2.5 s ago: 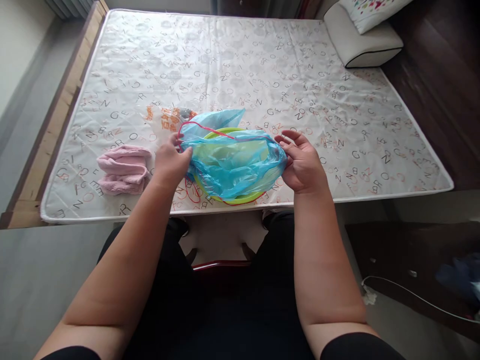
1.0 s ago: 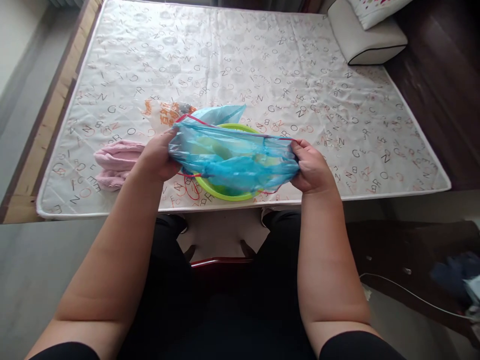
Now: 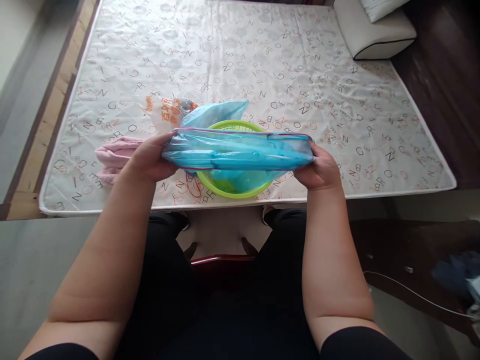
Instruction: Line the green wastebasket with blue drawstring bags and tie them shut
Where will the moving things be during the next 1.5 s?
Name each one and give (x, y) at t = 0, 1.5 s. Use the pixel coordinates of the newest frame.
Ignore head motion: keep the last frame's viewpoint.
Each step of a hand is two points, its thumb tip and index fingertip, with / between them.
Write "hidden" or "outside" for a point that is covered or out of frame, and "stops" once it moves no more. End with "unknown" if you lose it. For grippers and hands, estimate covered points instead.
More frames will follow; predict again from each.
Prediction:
right hand: (299, 134)/(292, 142) (277, 150)/(268, 146)

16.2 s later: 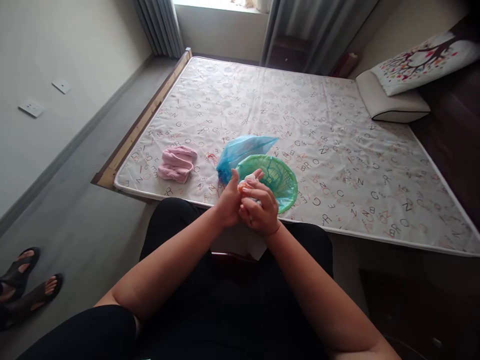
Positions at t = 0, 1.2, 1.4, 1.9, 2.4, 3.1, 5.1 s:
blue drawstring bag: (271, 182) (260, 183) (262, 182) (262, 185) (254, 186) (249, 185) (254, 179)
clear plastic wrapper with orange print: (247, 186) (258, 198) (258, 198) (258, 198) (258, 198) (258, 198) hidden
left hand: (244, 166)/(263, 174) (231, 185)/(230, 182) (222, 179)/(222, 180) (232, 191)/(234, 195) (228, 186)/(221, 185) (223, 188)/(229, 180) unknown
right hand: (243, 198)/(244, 200) (279, 198)/(281, 197) (283, 200)/(285, 196) (289, 195)/(286, 196) (283, 197)/(293, 198) (275, 170)/(275, 174) (320, 160)/(326, 158)

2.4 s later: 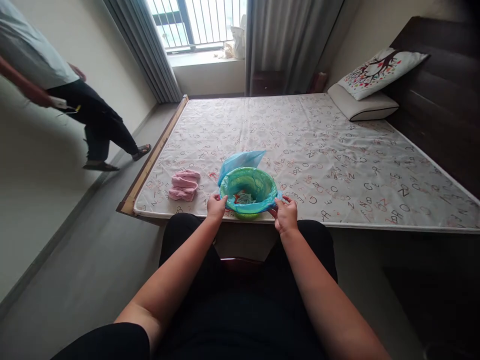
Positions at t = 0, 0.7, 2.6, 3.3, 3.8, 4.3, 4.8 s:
right hand: (275, 197)/(284, 197) (266, 177)/(267, 180) (290, 163)/(296, 160) (241, 174)/(237, 169) (259, 149)/(267, 152) (249, 159)/(254, 157) (252, 167)/(246, 159)

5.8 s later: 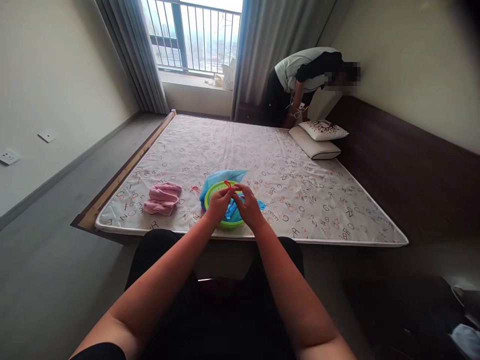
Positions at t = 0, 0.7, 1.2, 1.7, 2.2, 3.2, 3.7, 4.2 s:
blue drawstring bag: (234, 210) (228, 210) (228, 212) (230, 214) (235, 216) (226, 216) (229, 218) (232, 219)
left hand: (237, 187)/(238, 193) (227, 184)/(228, 191) (230, 187)/(230, 192) (234, 196)/(236, 197) (238, 197)/(241, 202) (231, 194)/(226, 197) (238, 200)/(232, 202) (238, 200)/(232, 202)
right hand: (233, 193)/(232, 184) (230, 198)/(234, 192) (229, 197)/(232, 199) (236, 194)/(235, 196) (239, 190)/(238, 192) (224, 208)/(222, 209) (229, 204)/(232, 198) (229, 204)/(230, 205)

